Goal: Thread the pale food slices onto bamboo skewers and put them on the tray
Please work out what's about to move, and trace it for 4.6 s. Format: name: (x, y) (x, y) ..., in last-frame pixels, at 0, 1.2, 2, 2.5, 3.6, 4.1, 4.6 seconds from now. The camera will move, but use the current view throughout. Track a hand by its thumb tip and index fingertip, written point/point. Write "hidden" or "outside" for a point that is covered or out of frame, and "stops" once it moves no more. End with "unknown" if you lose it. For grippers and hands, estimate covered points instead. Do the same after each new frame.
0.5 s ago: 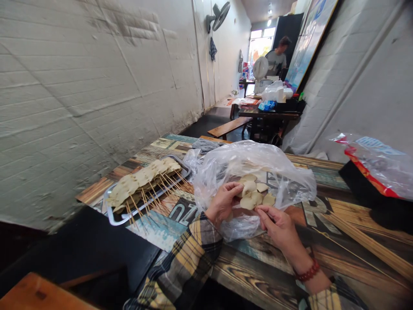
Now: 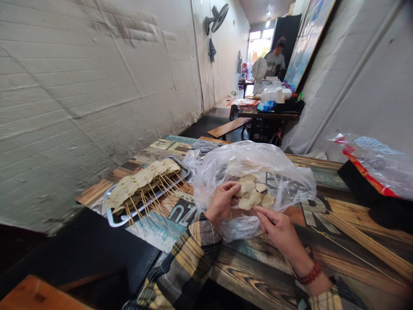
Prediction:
bamboo skewer with pale slices: (249, 205) (251, 202) (249, 203) (250, 203) (267, 196) (263, 197) (255, 205)
pale food slice: (243, 192) (245, 189) (239, 189) (238, 192) (265, 186) (260, 189) (250, 196)
left hand: (243, 186)/(241, 188) (245, 186)/(246, 189) (240, 182)/(241, 182) (244, 186)/(244, 187) (237, 188)/(239, 184) (234, 184)/(236, 184) (234, 177)/(232, 177)
right hand: (257, 213)/(250, 209) (258, 209)/(252, 211) (255, 213)/(250, 215) (256, 214)/(250, 217) (272, 203)/(268, 209) (267, 206)/(262, 211) (261, 214)/(257, 218)

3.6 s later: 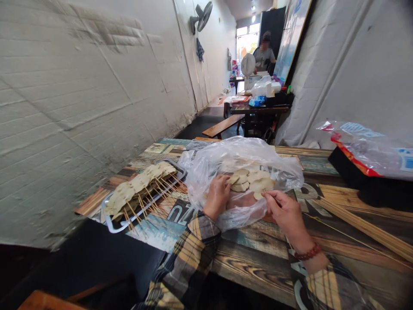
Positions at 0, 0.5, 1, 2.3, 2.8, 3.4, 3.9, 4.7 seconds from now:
bamboo skewer with pale slices: (260, 189) (256, 190) (250, 198) (247, 199) stops
pale food slice: (257, 179) (253, 183) (244, 190) stops
left hand: (232, 184)/(234, 180) (229, 181)/(231, 181) (227, 174)/(226, 174) (231, 176)/(228, 177) (228, 176)/(226, 178) (228, 176)/(227, 179) (229, 177)/(228, 181) (231, 178)/(231, 181)
right hand: (265, 195)/(262, 201) (260, 198)/(257, 203) (255, 207)/(252, 211) stops

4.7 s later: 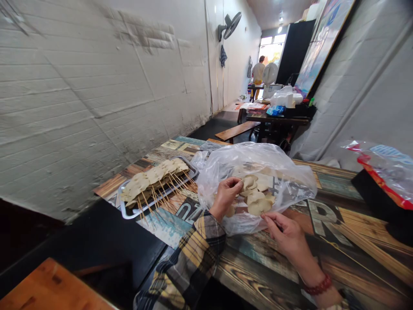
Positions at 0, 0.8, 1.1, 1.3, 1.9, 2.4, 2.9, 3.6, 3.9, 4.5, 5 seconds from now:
pale food slice: (247, 184) (251, 186) (248, 187) (248, 186) (249, 188) (248, 194) (248, 196) (248, 193) (250, 194) stops
left hand: (244, 184)/(244, 187) (252, 191)/(250, 189) (251, 189)/(245, 186) (250, 189)/(244, 188) (251, 187)/(250, 184) (251, 189)/(249, 192) (251, 189)/(251, 191) (248, 184)/(249, 184) (249, 185)/(249, 187) (253, 187)/(254, 189) (253, 187)/(253, 189)

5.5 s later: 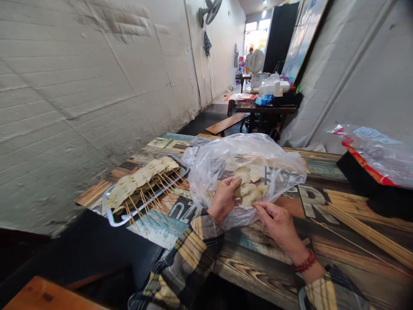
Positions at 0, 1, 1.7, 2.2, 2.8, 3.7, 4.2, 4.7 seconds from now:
bamboo skewer with pale slices: (250, 200) (267, 191) (266, 190) (262, 195) (254, 203) stops
pale food slice: (250, 195) (264, 184) (263, 183) (259, 187) (249, 196) stops
pale food slice: (245, 188) (256, 183) (256, 182) (251, 186) (242, 198) stops
pale food slice: hidden hidden (237, 183) (232, 176) (230, 171) (233, 174) stops
left hand: (243, 179)/(244, 181) (230, 183)/(235, 182) (231, 186)/(234, 183) (234, 177)/(229, 176) (229, 173)/(229, 172) (233, 176)/(231, 175) (235, 177)/(233, 176) (231, 175)/(230, 175)
right hand: (256, 207)/(251, 209) (273, 198)/(269, 204) (272, 197)/(268, 203) (268, 203)/(264, 209) (261, 211)/(258, 218) stops

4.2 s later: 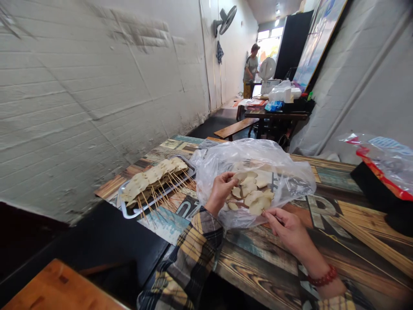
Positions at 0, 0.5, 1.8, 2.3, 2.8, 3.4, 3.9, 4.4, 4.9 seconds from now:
left hand: (241, 180)/(239, 178) (237, 177)/(236, 178) (240, 180)/(242, 180) (240, 179)/(241, 177) (240, 181)/(238, 184) (238, 176)/(241, 178) (244, 183)/(241, 185) (233, 170)/(236, 175) (248, 184)/(248, 184)

